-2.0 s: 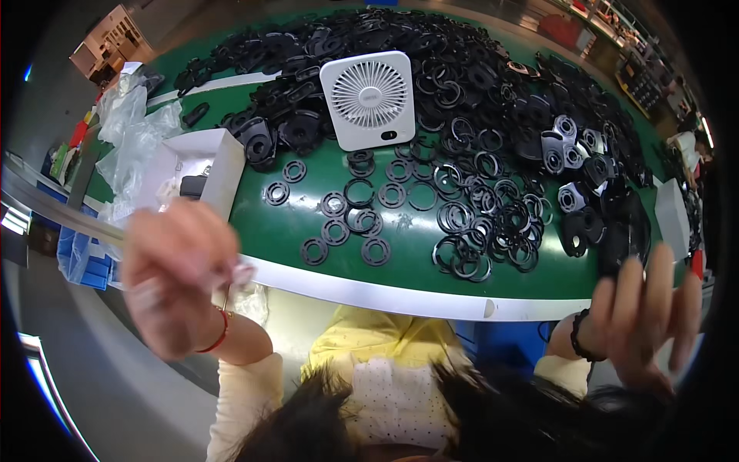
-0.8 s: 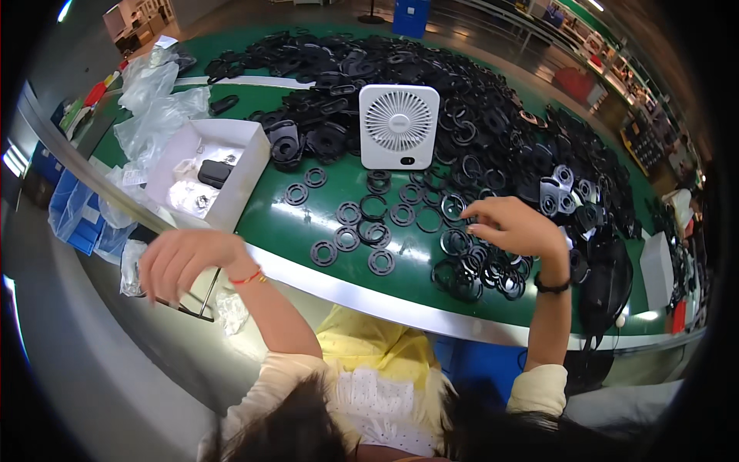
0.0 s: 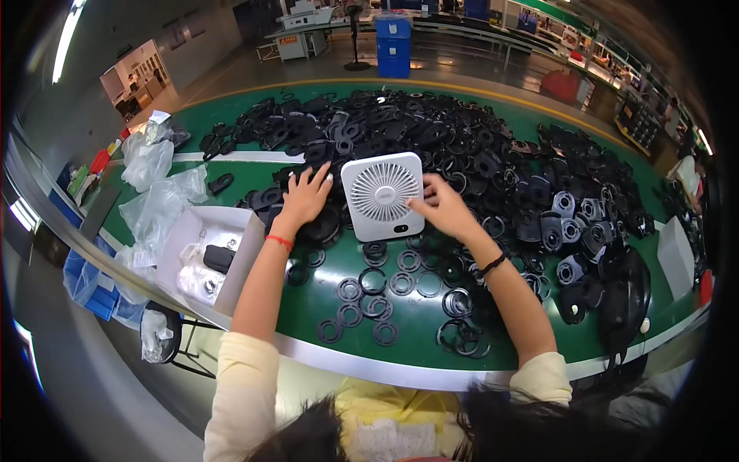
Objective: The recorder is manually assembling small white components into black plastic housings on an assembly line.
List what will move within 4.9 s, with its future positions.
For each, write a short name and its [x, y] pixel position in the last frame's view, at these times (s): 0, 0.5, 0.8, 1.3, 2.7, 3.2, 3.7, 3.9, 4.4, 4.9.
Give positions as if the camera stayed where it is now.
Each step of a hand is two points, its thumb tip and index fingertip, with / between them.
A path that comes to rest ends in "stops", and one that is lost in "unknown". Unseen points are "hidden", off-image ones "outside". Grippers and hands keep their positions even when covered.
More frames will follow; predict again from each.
white desk fan: [385, 198] [411, 200] [449, 169] [453, 134] [330, 187] [399, 189] [314, 194] [316, 204] [332, 206] [330, 204]
bunch of black plastic housings: hidden [378, 125] [369, 137] [377, 178] [303, 255] [356, 271] [392, 297] [390, 296] [354, 295] [379, 306]
left hand: [329, 185]/[327, 165] [325, 175]/[320, 191] [385, 120]/[376, 105] [403, 188]/[407, 164] [198, 277]/[214, 270] [353, 237]/[342, 218] [412, 275]/[410, 254] [409, 277]/[405, 251] [349, 295]/[338, 272] [375, 230]/[362, 225]
right hand: [406, 205]/[416, 183] [434, 219]/[439, 200] [468, 193]/[471, 170] [473, 161]/[476, 139] [356, 203]/[353, 177] [430, 200]/[426, 169] [344, 208]/[338, 181] [346, 215]/[340, 189] [362, 219]/[355, 188] [421, 247]/[414, 237]

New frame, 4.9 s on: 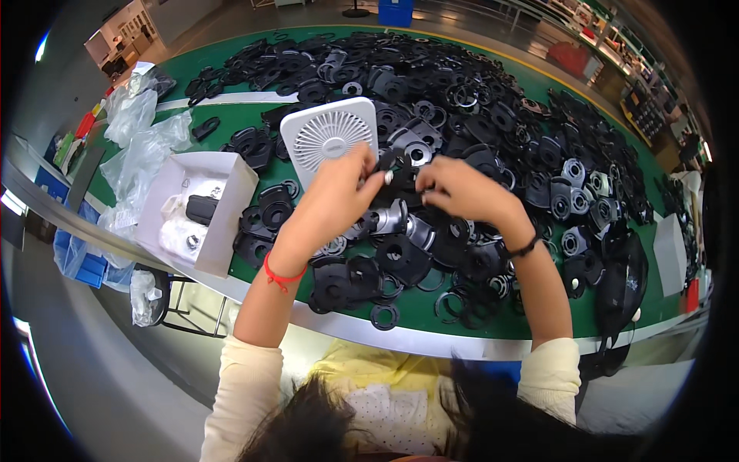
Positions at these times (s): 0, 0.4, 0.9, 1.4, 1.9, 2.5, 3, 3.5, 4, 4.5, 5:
black plastic housing: [393, 164] [421, 174] [405, 161] [435, 191] [417, 177] [408, 174] [433, 204] [442, 223] [446, 232] [448, 236] [449, 241]
thin black plastic ring: hidden hidden hidden [442, 174] [418, 167] [406, 162] [434, 191] [445, 212] hidden hidden hidden
flat black plastic ring: hidden hidden hidden hidden hidden [439, 175] [450, 210] [454, 223] [455, 218] [453, 228] [455, 236]
left hand: [381, 178]/[366, 171] [407, 172]/[417, 156] [397, 155]/[412, 148] [433, 178]/[436, 166] [409, 169]/[410, 149] [400, 164]/[400, 146] [428, 190]/[429, 175] [432, 201]/[441, 194] [439, 205]/[446, 200] [443, 215]/[445, 202] [447, 216]/[447, 213]
right hand: [429, 201]/[422, 188] [425, 229]/[418, 198] [440, 222]/[435, 210] [447, 187]/[455, 176] [371, 283]/[373, 264] [442, 196]/[441, 190] [451, 230]/[461, 206] [457, 243]/[464, 221] [450, 238]/[468, 222] [452, 228]/[469, 212] [467, 218]/[464, 220]

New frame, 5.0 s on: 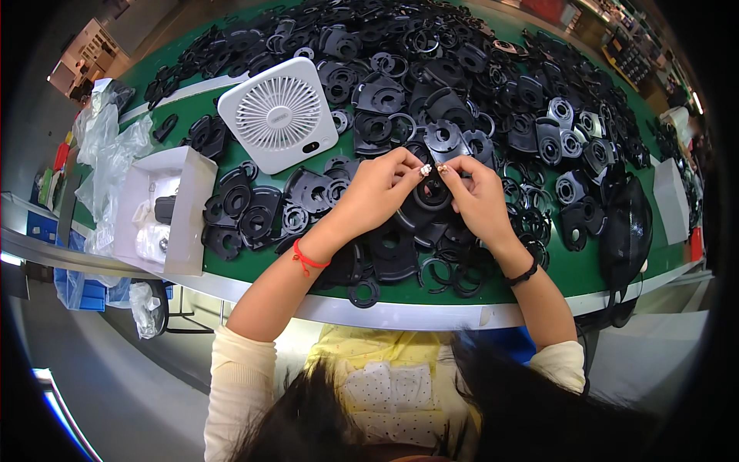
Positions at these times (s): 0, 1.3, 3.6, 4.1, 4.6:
black plastic housing: [425, 199] [423, 197] [407, 194] stops
left hand: [418, 171]/[419, 168] [416, 169]/[418, 166] [377, 408]/[453, 410] [383, 405]/[460, 413] [401, 409]/[464, 404]
right hand: [442, 171]/[439, 173] [439, 180]/[435, 175] [432, 175]/[424, 178] stops

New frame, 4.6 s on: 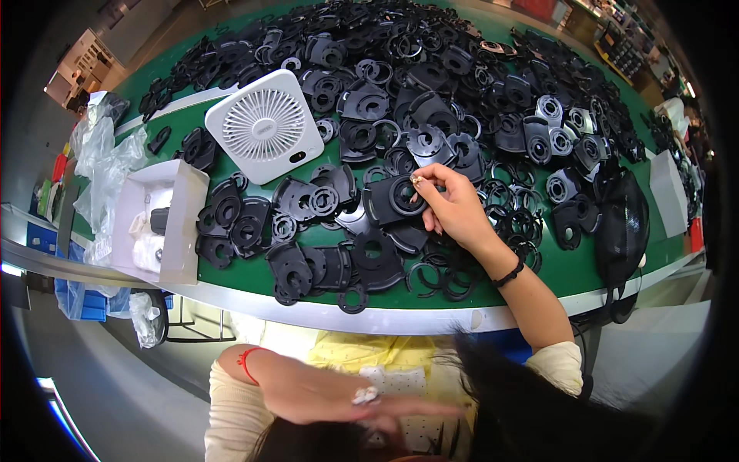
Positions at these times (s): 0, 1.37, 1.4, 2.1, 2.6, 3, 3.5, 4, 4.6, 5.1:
black plastic housing: [395, 199] [414, 212] [414, 212] [413, 200] [409, 203] [408, 206] [413, 205] [406, 201] [411, 198] [421, 215]
flat black plastic ring: [406, 195] [418, 214] [419, 214] [417, 199] [420, 199] [419, 202] [426, 200] [416, 193] [413, 186] [428, 206]
left hand: [379, 411]/[450, 407] [406, 197]/[402, 186] [406, 197]/[402, 187] [400, 181]/[393, 179] [396, 184]/[400, 187] [400, 183]/[405, 196] [405, 194]/[416, 195] [406, 193]/[404, 182] [399, 188]/[405, 184] [413, 196]/[417, 198]
right hand: [417, 180]/[410, 182] [432, 197]/[422, 194] [432, 198]/[422, 194] [426, 201]/[429, 173] [427, 222]/[432, 194] [430, 223]/[436, 210] [438, 199]/[443, 198] [434, 200]/[440, 193] [437, 193]/[440, 181] [439, 194]/[442, 182]

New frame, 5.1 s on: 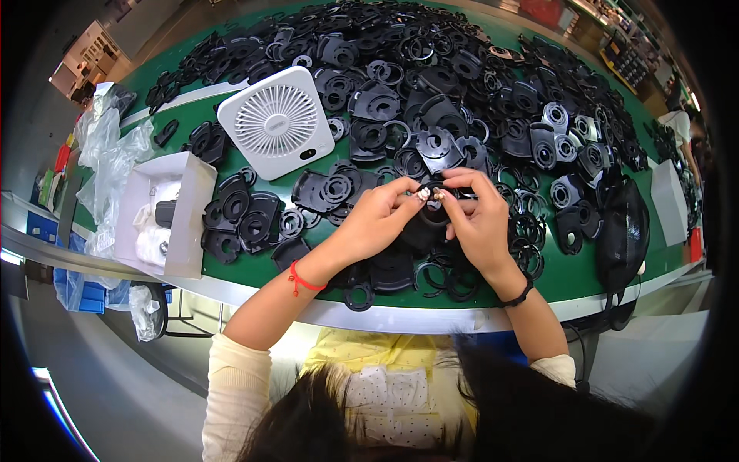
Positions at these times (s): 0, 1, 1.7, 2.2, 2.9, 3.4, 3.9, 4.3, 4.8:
white desk fan: [276, 122] [276, 122] [286, 125] [282, 108] [336, 108] [348, 113] [361, 107] [352, 107] [352, 107]
black plastic housing: [426, 216] [417, 210] [357, 74] [389, 139] [402, 122] [410, 111] [447, 96] [395, 194] [418, 196]
flat black plastic ring: [433, 208] [434, 198] [366, 74] [402, 135] [409, 119] [413, 108] hidden hidden hidden
left hand: [419, 197]/[422, 200] outside [244, 142]/[215, 117] [253, 102]/[253, 86] [286, 92]/[287, 75] [308, 100]/[308, 81] [330, 95]/[323, 77] [304, 108]/[298, 108] [413, 200]/[405, 198]
right hand: [444, 196]/[447, 184] [435, 189]/[428, 182] [372, 63]/[371, 76] [403, 121]/[405, 136] [373, 81]/[361, 91] [414, 97]/[415, 107] [475, 94]/[462, 103] [417, 179]/[413, 186] [438, 189]/[433, 183]

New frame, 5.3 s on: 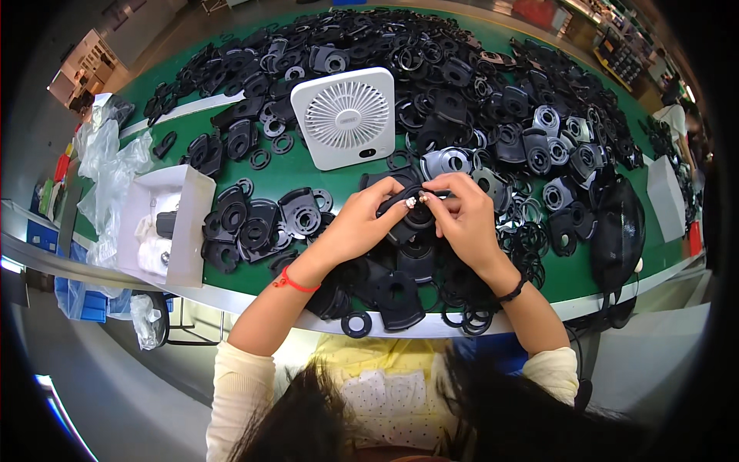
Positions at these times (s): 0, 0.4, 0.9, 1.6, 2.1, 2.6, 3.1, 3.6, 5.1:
black plastic housing: [411, 211] [412, 210] [409, 208] [409, 212] [402, 202] [410, 199] [428, 177] [429, 210] [393, 183]
bunch of black plastic housings: [372, 286] [372, 286] [372, 286] [372, 286] [372, 286] [372, 286] [372, 286] [372, 286] [364, 271]
left hand: [409, 204]/[401, 204] [406, 201]/[401, 196] [401, 195]/[399, 191] [404, 199]/[400, 198] [405, 190]/[397, 177] [408, 204]/[409, 177] [403, 193]/[400, 176] [402, 195]/[406, 190] [382, 312]/[399, 277]
right hand: [430, 196]/[426, 188] [428, 196]/[423, 191] [430, 194]/[419, 189] [427, 201]/[419, 195] [430, 197]/[427, 197] [426, 197]/[423, 206] [430, 194]/[423, 183] [422, 205]/[422, 184] [450, 325]/[462, 312]

